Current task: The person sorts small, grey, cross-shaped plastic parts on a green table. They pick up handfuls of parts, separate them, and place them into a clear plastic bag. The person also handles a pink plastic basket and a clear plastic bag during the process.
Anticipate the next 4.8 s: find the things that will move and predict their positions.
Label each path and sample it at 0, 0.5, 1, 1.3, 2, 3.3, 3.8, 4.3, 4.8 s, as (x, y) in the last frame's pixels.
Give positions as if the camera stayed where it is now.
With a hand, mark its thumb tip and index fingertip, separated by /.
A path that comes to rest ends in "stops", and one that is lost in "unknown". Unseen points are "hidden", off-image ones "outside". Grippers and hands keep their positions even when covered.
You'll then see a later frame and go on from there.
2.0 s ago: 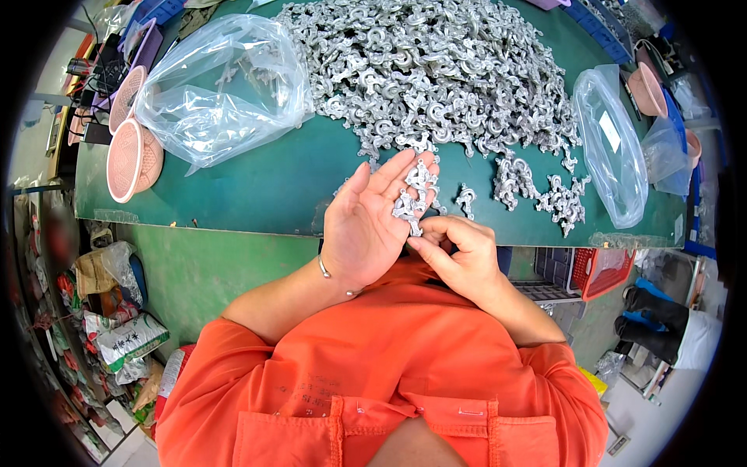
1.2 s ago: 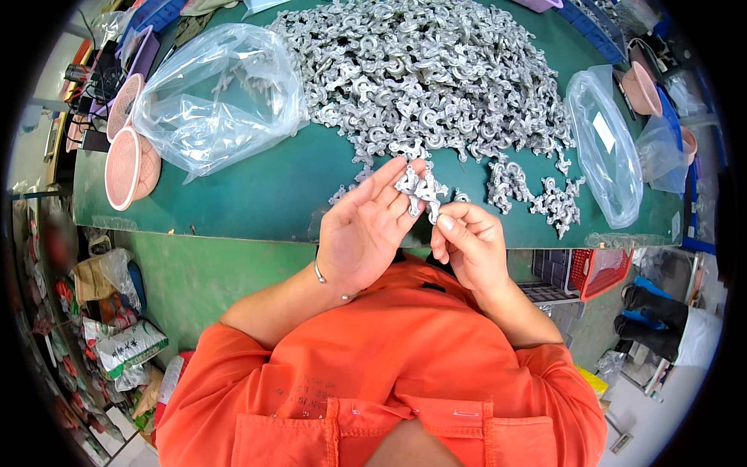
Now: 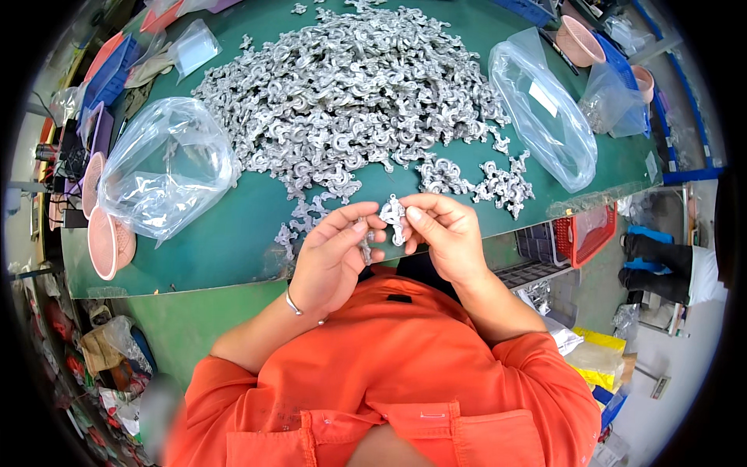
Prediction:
grey cross-shaped part: (365, 241) (364, 237) (362, 219) (291, 191) hidden hidden hidden hidden hidden
grey cross-shaped part: (395, 212) (395, 212) (395, 212) (395, 212) (397, 211) (343, 231) (275, 205) (221, 203) hidden
left hand: (361, 227)/(373, 206) (349, 221)/(363, 196) (309, 198)/(357, 178) (272, 197)/(281, 161) (323, 221)/(328, 195) (327, 233)/(339, 209) (259, 208)/(264, 186) (205, 208)/(206, 189) (167, 190)/(160, 171)
right hand: (410, 211)/(397, 202) (548, 142)/(543, 129) (414, 219)/(410, 208) (425, 203)/(420, 192) (411, 222)/(408, 217) (389, 223)/(389, 213) (386, 233)/(383, 220) (383, 233)/(381, 221) (392, 224)/(384, 215)

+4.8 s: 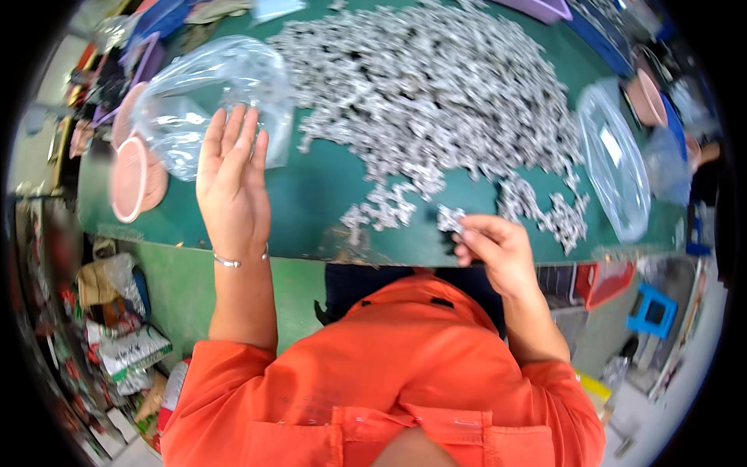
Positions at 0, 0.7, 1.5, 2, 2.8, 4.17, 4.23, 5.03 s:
grey cross-shaped part: (384, 216) hidden hidden (409, 233) (392, 242) (389, 239) (395, 236) (395, 236)
grey cross-shaped part: (402, 207) (396, 208) (390, 209) (429, 212) (402, 221) hidden hidden hidden
left hand: (236, 134)/(227, 111) (425, 225)/(434, 213) (364, 201)/(365, 179) (412, 250)/(412, 223) (263, 137)/(270, 126) (339, 191)/(341, 166) (358, 209)/(362, 183) (365, 221)/(377, 208)
right hand: (466, 234)/(459, 222) (459, 244)/(448, 231) (417, 224)/(412, 210) (436, 225)/(449, 208) (449, 222)/(443, 212) (407, 242)/(400, 229) (417, 236)/(408, 224) (422, 243)/(423, 228)

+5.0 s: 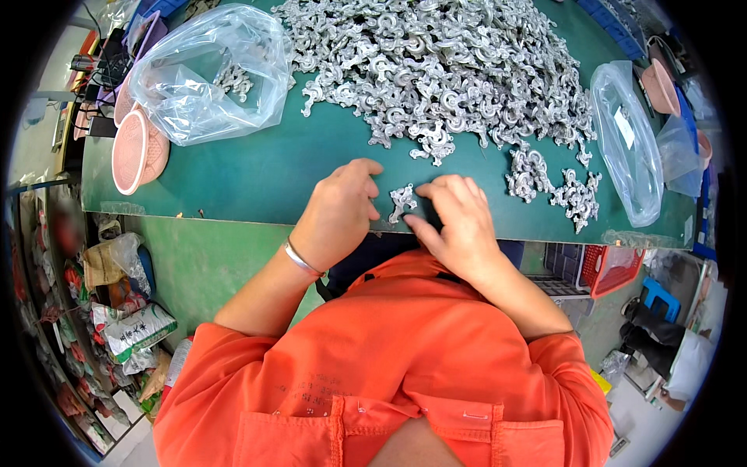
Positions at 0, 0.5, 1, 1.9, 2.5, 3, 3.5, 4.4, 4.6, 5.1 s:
grey cross-shaped part: (403, 201) (331, 136) hidden hidden hidden hidden hidden hidden hidden hidden
grey cross-shaped part: hidden hidden hidden hidden (438, 172) (408, 173) (408, 173) (386, 159) hidden hidden
grey cross-shaped part: hidden hidden hidden hidden hidden (448, 177) (453, 179) (450, 194) (450, 194) (453, 185)
left hand: (367, 187)/(379, 173) (325, 145)/(326, 138) (336, 169)/(342, 148) (410, 151)/(410, 132) (430, 187)/(435, 157) (370, 174)/(373, 155) (367, 166)/(386, 149) (386, 159)/(372, 143) (248, 90)/(256, 82) (300, 100)/(295, 85)
right hand: (426, 210)/(427, 194) (421, 190)/(418, 175) (374, 196)/(378, 173) (437, 157)/(446, 143) (464, 177)/(459, 166) (467, 184)/(460, 170) (460, 181)/(466, 166) (469, 197)/(471, 183) (455, 207)/(463, 184) (477, 202)/(467, 196)

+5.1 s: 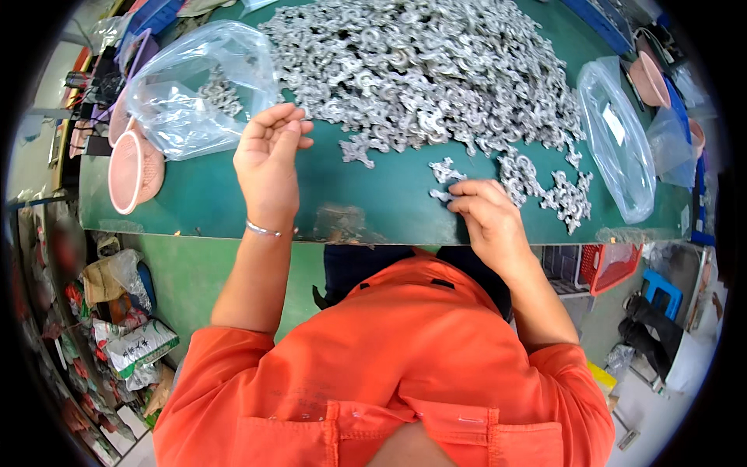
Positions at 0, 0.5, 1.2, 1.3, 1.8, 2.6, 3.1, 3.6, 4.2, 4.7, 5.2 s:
grey cross-shaped part: (441, 195) (445, 202) (445, 202) (445, 202) (445, 202) (445, 202) (445, 202) (445, 202) (444, 201) (428, 192) (423, 187)
grey cross-shaped part: hidden (319, 95) (400, 196) (400, 196) (386, 183) (399, 181) (341, 132) hidden hidden hidden hidden
left hand: (289, 118)/(283, 102) (321, 101)/(313, 90) (369, 193)/(371, 181) (378, 194)/(376, 177) (392, 181)/(385, 162) (389, 193)/(393, 160) (318, 142)/(324, 116) (398, 191)/(409, 178) (426, 203)/(431, 188) (413, 195)/(417, 181) (400, 185)/(404, 171)
right hand: (468, 210)/(457, 205) (486, 200)/(477, 196) (477, 205)/(472, 198) (480, 206)/(474, 201) (478, 209)/(475, 203) (450, 207)/(454, 196) (473, 201)/(472, 193) (464, 205)/(464, 195) (451, 207)/(448, 197) (446, 193)/(444, 180) (465, 187)/(462, 178)

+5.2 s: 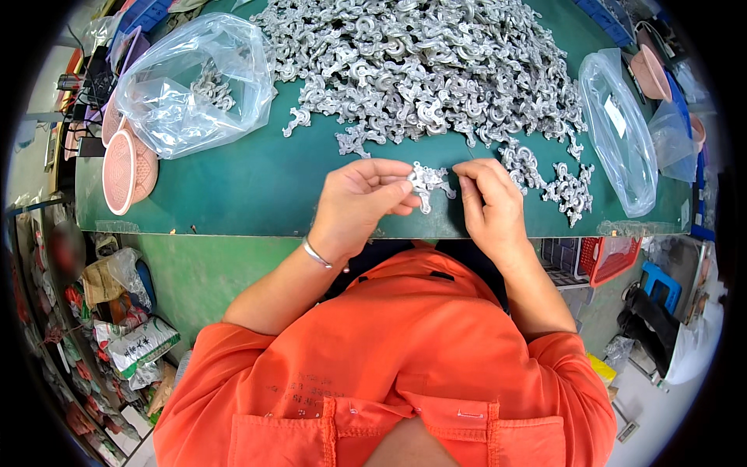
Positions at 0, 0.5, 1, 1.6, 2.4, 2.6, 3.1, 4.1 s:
grey cross-shaped part: (442, 181) (435, 181) (255, 96) hidden hidden hidden hidden hidden
grey cross-shaped part: hidden hidden hidden hidden (366, 139) (358, 139) (376, 170) (394, 185)
left hand: (399, 178)/(402, 163) (330, 134)/(329, 116) (253, 113)/(272, 104) (351, 166)/(362, 142) (347, 177)/(343, 162) (363, 202)/(357, 175) (294, 133)/(294, 115) (377, 180)/(385, 166)
right hand: (465, 179)/(463, 170) (445, 196)/(452, 176) (420, 189)/(416, 172) (456, 202)/(444, 175) (382, 189)/(376, 181) (381, 163)/(371, 143) (401, 173)/(399, 157) (424, 189)/(408, 184)

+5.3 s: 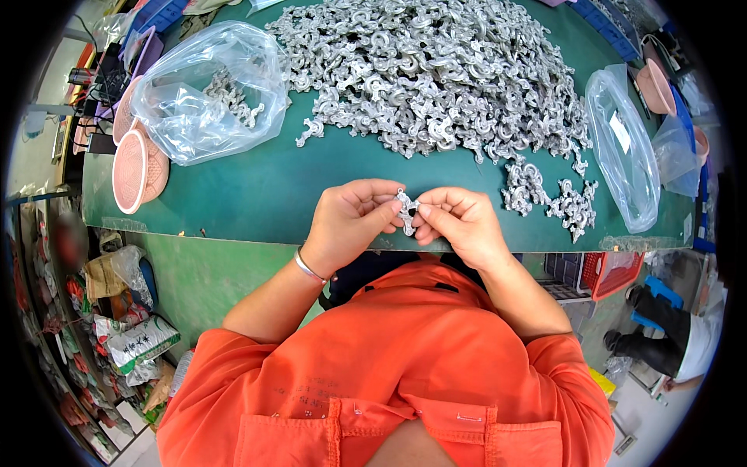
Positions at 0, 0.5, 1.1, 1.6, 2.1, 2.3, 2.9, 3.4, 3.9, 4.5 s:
grey cross-shaped part: (406, 210) (404, 211) (405, 210) (407, 211) (408, 211) (408, 211) (406, 212) (426, 211) hidden hidden
grey cross-shaped part: (310, 130) (310, 130) (310, 130) (310, 130) (310, 130) (310, 130) (310, 130) (320, 136) (409, 183) (421, 193)
left hand: (396, 204)/(401, 188) (390, 195)/(401, 188) (382, 187)/(398, 185) (397, 204)/(401, 190) (397, 203)/(401, 191) (398, 205)/(401, 191) (397, 208)/(402, 192) (315, 149)/(310, 129) (398, 204)/(394, 169) (406, 205)/(409, 180)

